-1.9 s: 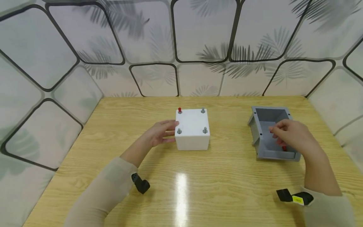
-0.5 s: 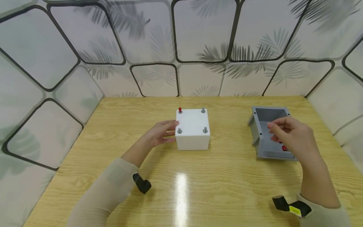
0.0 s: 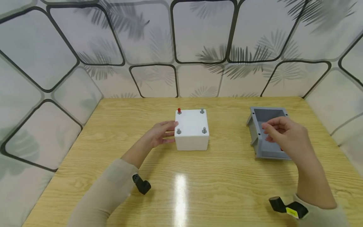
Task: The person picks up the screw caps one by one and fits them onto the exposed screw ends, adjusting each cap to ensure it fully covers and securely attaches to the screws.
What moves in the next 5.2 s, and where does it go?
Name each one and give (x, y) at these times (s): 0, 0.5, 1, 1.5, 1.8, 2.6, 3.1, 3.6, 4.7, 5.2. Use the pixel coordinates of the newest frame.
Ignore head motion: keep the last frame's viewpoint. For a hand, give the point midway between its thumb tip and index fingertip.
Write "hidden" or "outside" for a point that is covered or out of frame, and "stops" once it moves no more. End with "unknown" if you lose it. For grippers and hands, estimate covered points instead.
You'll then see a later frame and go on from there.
small red screw cap: hidden (253, 125) (241, 124) (230, 124) (222, 125) hidden hidden hidden hidden (177, 126)
right hand: (263, 127) (253, 126) (241, 122) (229, 123) (221, 124) (208, 128) (199, 128) (190, 129) (177, 127) (176, 126)

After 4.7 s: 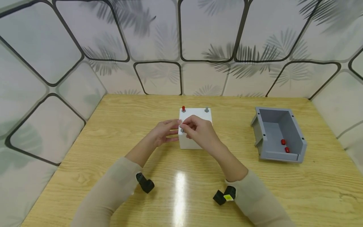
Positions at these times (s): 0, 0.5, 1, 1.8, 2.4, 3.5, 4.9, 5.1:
right hand: (181, 127) (181, 125) (181, 127) (181, 130) (184, 130) (195, 126) (225, 119) (229, 119)

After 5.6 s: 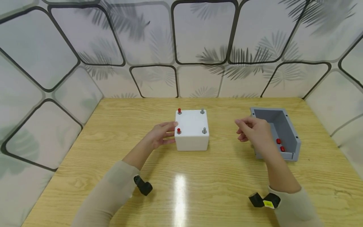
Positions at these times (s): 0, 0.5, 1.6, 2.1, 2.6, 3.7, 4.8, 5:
right hand: (235, 123) (247, 127) (268, 130) (269, 136) (272, 139) (274, 135) stops

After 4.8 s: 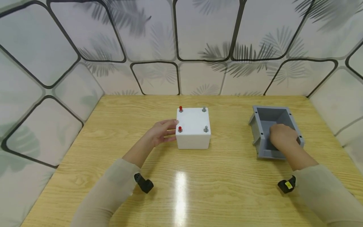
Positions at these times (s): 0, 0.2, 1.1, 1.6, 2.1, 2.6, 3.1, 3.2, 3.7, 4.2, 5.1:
right hand: (274, 134) (274, 134) (274, 136) (275, 136) (274, 139) (274, 136) (275, 130) (275, 128) (275, 123) (275, 121) (259, 117)

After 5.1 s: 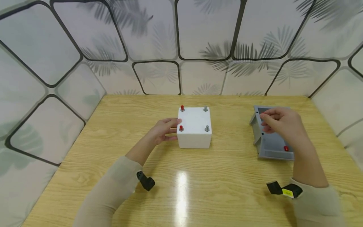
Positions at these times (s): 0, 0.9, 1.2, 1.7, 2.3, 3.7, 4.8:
small red screw cap: (261, 115) (248, 109) (241, 109) (234, 107) (225, 103) (207, 102) (206, 107)
right hand: (260, 116) (245, 111) (239, 112) (231, 109) (222, 106) (206, 104) (204, 108)

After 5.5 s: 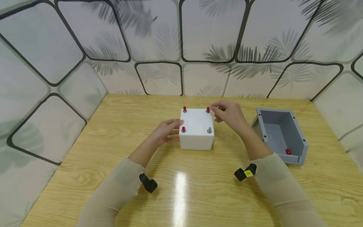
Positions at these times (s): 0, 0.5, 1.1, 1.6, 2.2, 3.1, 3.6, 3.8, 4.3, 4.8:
right hand: (210, 108) (214, 108) (216, 112) (222, 115) (234, 116) (257, 123) (269, 127) (272, 129) (275, 134) (276, 146)

